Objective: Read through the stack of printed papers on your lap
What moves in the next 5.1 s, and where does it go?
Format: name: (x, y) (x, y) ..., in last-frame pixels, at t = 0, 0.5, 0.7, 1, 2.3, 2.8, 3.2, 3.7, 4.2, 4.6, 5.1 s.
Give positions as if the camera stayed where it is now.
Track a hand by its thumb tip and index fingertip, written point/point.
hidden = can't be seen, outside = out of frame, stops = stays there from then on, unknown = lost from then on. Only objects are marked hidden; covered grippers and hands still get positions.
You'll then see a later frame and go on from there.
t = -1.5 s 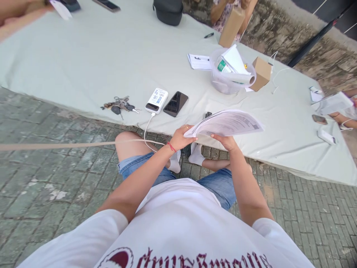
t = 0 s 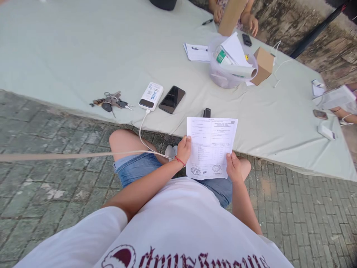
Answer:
stack of white printed papers: (210, 148) (209, 153) (208, 155) (208, 158) (213, 155) (213, 156) (213, 156) (211, 156) (212, 161) (216, 160) (216, 160)
left hand: (191, 135)/(194, 138) (194, 138)/(196, 141) (193, 141)/(195, 144) (194, 144)/(195, 148) (199, 143)/(199, 149) unknown
right hand: (227, 154)/(223, 151) (227, 153)/(223, 151) (225, 153)/(221, 153) (225, 156)/(221, 157) (229, 140)/(226, 134) (213, 134)/(205, 119) (211, 136)/(205, 122) (211, 134)/(205, 120) (217, 132)/(215, 128) (224, 128)/(220, 132) (221, 128)/(219, 133)

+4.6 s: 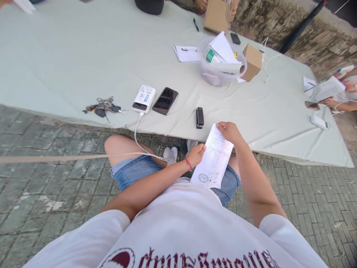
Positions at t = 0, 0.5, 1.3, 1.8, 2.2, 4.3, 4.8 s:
left hand: (206, 146)/(204, 153) (205, 147)/(205, 152) (196, 146)/(198, 150) (194, 146)/(195, 151) (194, 146)/(195, 151) (203, 162)/(202, 163) (195, 157)/(198, 161)
right hand: (218, 125)/(215, 129) (215, 125)/(214, 130) (206, 126)/(205, 128) (205, 124)/(203, 125) (209, 127)/(202, 119) (230, 159)/(230, 155) (224, 165)/(228, 158)

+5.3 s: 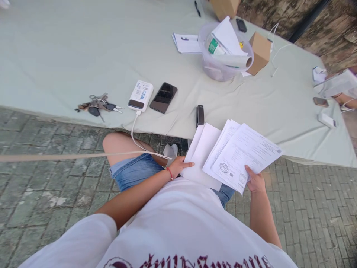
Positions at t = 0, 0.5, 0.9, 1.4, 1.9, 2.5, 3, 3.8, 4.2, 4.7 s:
stack of white printed papers: (231, 156) (224, 158) (215, 155) (218, 156) (216, 155) (228, 151) (214, 135) (208, 139) (205, 139) (208, 141)
left hand: (196, 164)/(193, 163) (195, 158)/(198, 160) (193, 157)/(197, 159) (193, 157)/(196, 159) (194, 159)/(194, 156) (209, 152)/(209, 152) (192, 146)/(193, 145) (182, 145)/(184, 146) (187, 151)/(185, 147) (183, 146)/(188, 148)

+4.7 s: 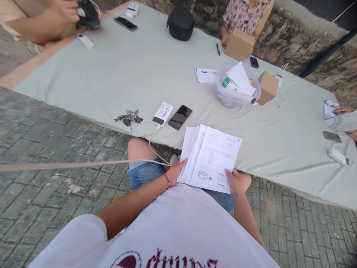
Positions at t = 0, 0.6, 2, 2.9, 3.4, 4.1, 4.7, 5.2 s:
stack of white printed papers: (211, 159) (211, 157) (209, 156) (204, 157) (210, 151) (222, 143) (214, 156) (217, 140)
left hand: (189, 160)/(193, 162) (188, 160)/(189, 160) (188, 161)/(185, 158) (193, 166)/(193, 163) (195, 165)/(196, 157) (200, 146)/(199, 137) (199, 153)/(200, 148) (202, 150)/(200, 146)
right hand: (226, 170)/(225, 163) (223, 169)/(224, 163) (227, 166)/(226, 166) (214, 165)/(212, 163) (218, 164)/(219, 155) (224, 152)/(225, 143) (218, 158)/(217, 150) (221, 154)/(220, 147)

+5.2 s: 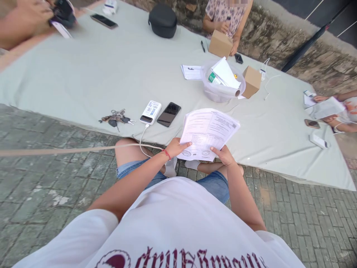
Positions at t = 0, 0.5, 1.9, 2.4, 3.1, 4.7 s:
stack of white printed papers: (207, 134) (196, 147) (208, 153) (204, 155) (206, 154) (218, 135)
left hand: (192, 145)/(191, 142) (192, 152)/(192, 151) (193, 144)/(196, 142) (193, 150)/(195, 149) (194, 151)/(197, 150) unknown
right hand: (211, 147)/(210, 141) (215, 151)/(211, 151) (223, 156)/(219, 150) (221, 156)/(223, 158) (223, 156)/(225, 155) (220, 143)/(223, 137)

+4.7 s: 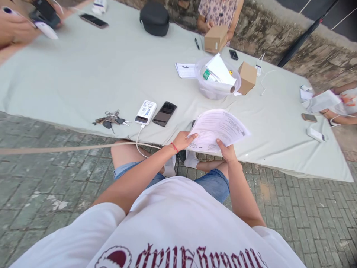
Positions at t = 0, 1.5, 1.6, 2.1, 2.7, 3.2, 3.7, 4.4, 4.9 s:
stack of white printed papers: (215, 132) (203, 147) (202, 149) (199, 153) (204, 157) (203, 162) (207, 164) stops

